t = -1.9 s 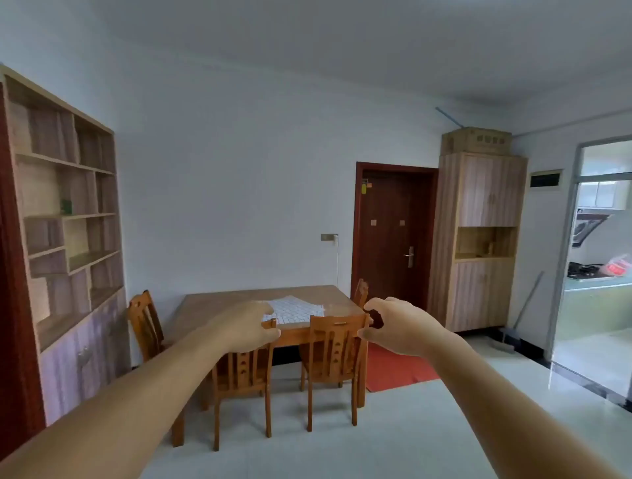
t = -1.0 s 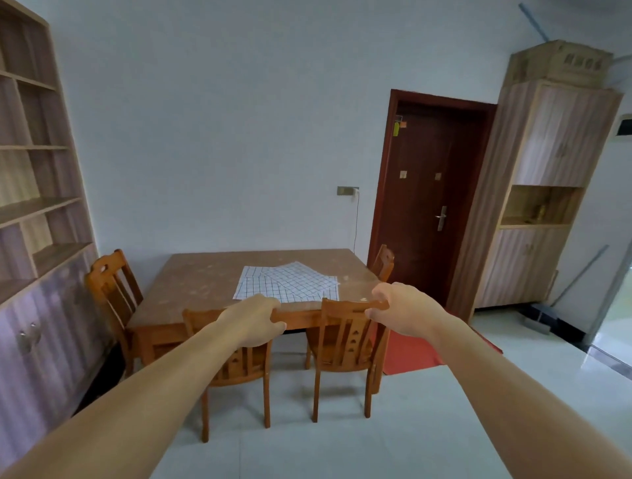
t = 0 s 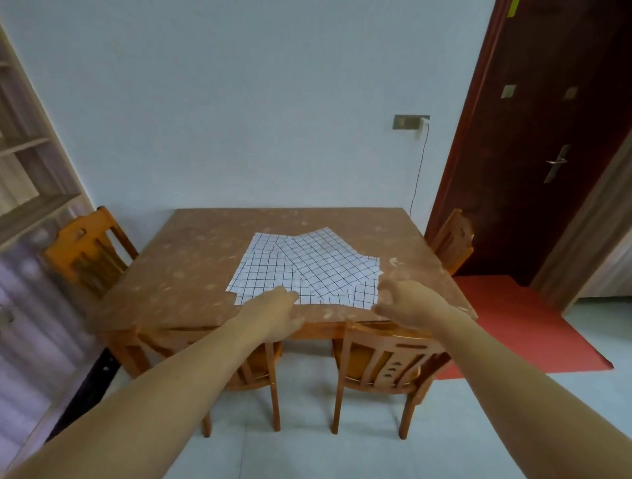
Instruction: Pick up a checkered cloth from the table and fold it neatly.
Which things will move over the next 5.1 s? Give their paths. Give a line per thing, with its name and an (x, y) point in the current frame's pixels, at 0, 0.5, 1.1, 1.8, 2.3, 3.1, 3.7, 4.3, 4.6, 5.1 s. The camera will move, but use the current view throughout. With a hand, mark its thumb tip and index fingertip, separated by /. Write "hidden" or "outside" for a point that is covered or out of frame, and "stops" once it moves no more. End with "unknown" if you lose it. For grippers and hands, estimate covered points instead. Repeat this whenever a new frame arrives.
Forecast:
white checkered cloth: (327, 261) (327, 261) (327, 261) (327, 261) (327, 261) (327, 261) (335, 244) (314, 238) (297, 236) (310, 236)
left hand: (303, 316)/(298, 297) (320, 264)/(316, 254) (326, 270)/(320, 265) (337, 290)/(328, 274) (333, 295)/(328, 280) (318, 257)/(320, 258) (312, 202)/(314, 201) (291, 184)/(289, 186) (295, 173)/(294, 174) (269, 217)/(264, 215)
right hand: (371, 307)/(376, 286) (361, 262)/(368, 254) (360, 256)/(362, 246) (357, 277)/(351, 263) (353, 279)/(349, 269) (357, 239)/(358, 240) (340, 204)/(336, 190) (314, 166)/(321, 171) (306, 154)/(305, 160) (342, 147)/(339, 153)

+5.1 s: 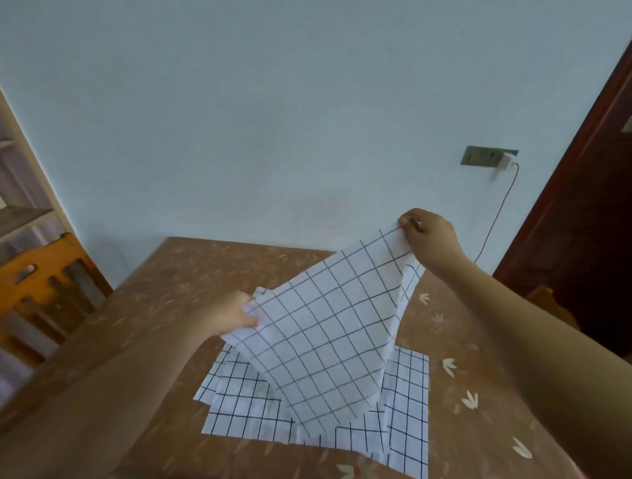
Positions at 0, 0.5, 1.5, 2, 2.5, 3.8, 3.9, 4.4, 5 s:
white checkered cloth: (329, 331) (323, 320) (288, 339) (315, 329) (319, 352) (325, 308) (324, 310) (309, 322) (335, 331)
left hand: (261, 322)/(256, 311) (247, 270)/(248, 273) (314, 269)/(313, 270) (311, 268)/(323, 266) (326, 284)/(322, 281) (280, 259)/(278, 256) (279, 260)/(277, 258) (268, 258)/(270, 256) (343, 276)/(341, 267)
right hand: (407, 218)/(399, 226) (410, 247)/(408, 259) (329, 285)/(315, 286) (324, 283)/(325, 283) (333, 277)/(337, 281) (393, 272)/(382, 270) (392, 275)/(380, 274) (374, 277)/(386, 286) (341, 267)/(345, 243)

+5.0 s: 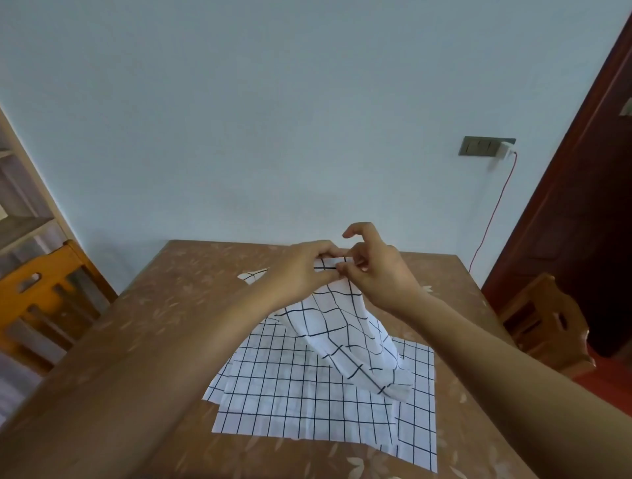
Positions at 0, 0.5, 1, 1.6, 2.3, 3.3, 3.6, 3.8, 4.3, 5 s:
white checkered cloth: (339, 326) (304, 314) (289, 299) (307, 299) (298, 316) (364, 307) (405, 307) (428, 306) (492, 337) (457, 361)
left hand: (345, 271)/(343, 262) (296, 239)/(293, 237) (236, 238)/(229, 241) (242, 247)/(238, 246) (313, 244)/(315, 244) (297, 250)/(307, 249) (333, 244)/(344, 243) (364, 238)/(374, 233) (440, 311)/(426, 312) (414, 320)/(417, 321)
right hand: (342, 263)/(345, 238) (364, 317)/(367, 306) (376, 282)/(374, 278) (390, 267)/(385, 266) (306, 272)/(321, 275) (410, 252)/(403, 255) (469, 243)/(454, 254) (489, 279)/(477, 280) (525, 278)/(494, 281) (509, 326)/(499, 333)

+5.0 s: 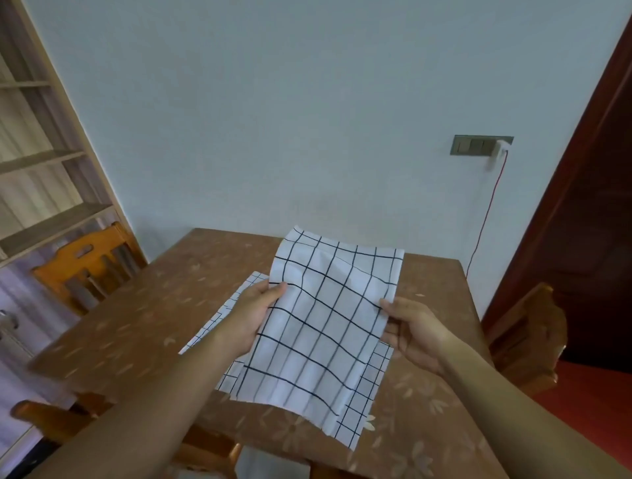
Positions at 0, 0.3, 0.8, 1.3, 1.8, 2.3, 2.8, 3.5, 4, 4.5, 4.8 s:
white checkered cloth: (321, 326) (315, 314) (318, 323) (321, 314) (321, 315) (304, 314) (275, 301) (224, 259) (214, 262) (205, 272) (207, 269)
left hand: (287, 286)/(294, 288) (278, 278)/(279, 282) (271, 275)/(265, 256) (275, 279)/(277, 270) (269, 274)/(276, 270) (258, 281)/(258, 279) (276, 282)/(281, 260) (207, 242)/(207, 230) (200, 240)/(206, 227) (195, 240)/(198, 218) (195, 239)/(196, 231)
right hand: (378, 303)/(369, 308) (384, 298)/(381, 292) (376, 286)/(384, 272) (381, 291)/(378, 282) (381, 286)/(379, 281) (363, 285)/(359, 283) (284, 261)/(275, 259) (255, 243)/(248, 245) (240, 241)/(241, 234) (234, 241)/(234, 243) (235, 239)/(234, 243)

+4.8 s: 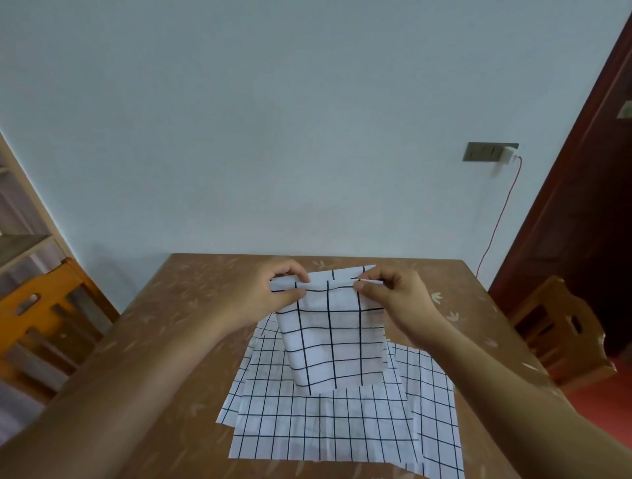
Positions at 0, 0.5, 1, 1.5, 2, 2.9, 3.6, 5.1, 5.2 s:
white checkered cloth: (332, 329) (343, 334) (340, 328) (338, 304) (326, 316) (372, 336) (396, 372) outside (6, 476)
left hand: (304, 289)/(308, 280) (303, 288)/(293, 287) (301, 278)/(294, 274) (302, 247)/(299, 236) (306, 291)/(306, 281) (321, 308)/(332, 311) (371, 331)/(361, 305) outside outside
right hand: (357, 284)/(357, 288) (373, 284)/(381, 292) (378, 280)/(380, 285) (358, 308)/(346, 297) (355, 293)/(348, 289) (427, 312)/(407, 318) (415, 350)/(397, 340) outside/(9, 436) (1, 394)/(6, 422)

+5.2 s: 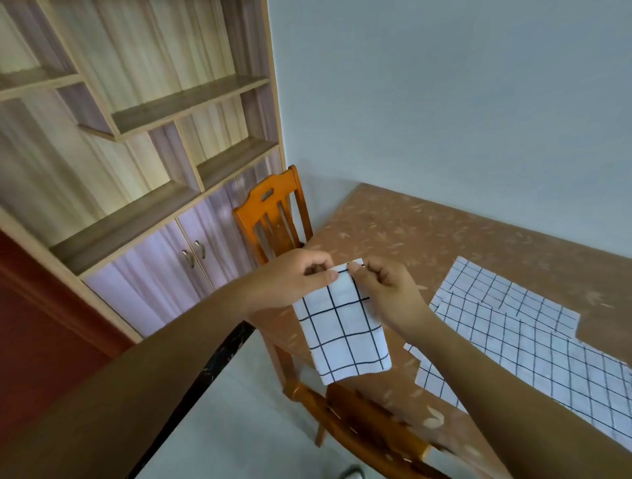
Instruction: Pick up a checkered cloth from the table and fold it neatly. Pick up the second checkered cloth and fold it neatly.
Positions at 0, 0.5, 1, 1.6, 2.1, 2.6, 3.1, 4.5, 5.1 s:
white checkered cloth: (343, 324) (346, 250) (373, 254) (335, 252) stops
left hand: (338, 273)/(332, 283) (321, 219)/(320, 231) (345, 236)/(344, 227) (313, 252)/(318, 244) (316, 246)/(318, 241) (328, 246)/(329, 237) (327, 248)/(328, 235) (421, 306)/(424, 294) outside/(595, 463)
right hand: (351, 264)/(359, 287) (382, 256)/(383, 264) (400, 265)/(395, 253) (349, 258)/(351, 251) (337, 259)/(346, 254) (335, 248)/(345, 241) (331, 250)/(348, 242) (469, 345)/(489, 347) outside

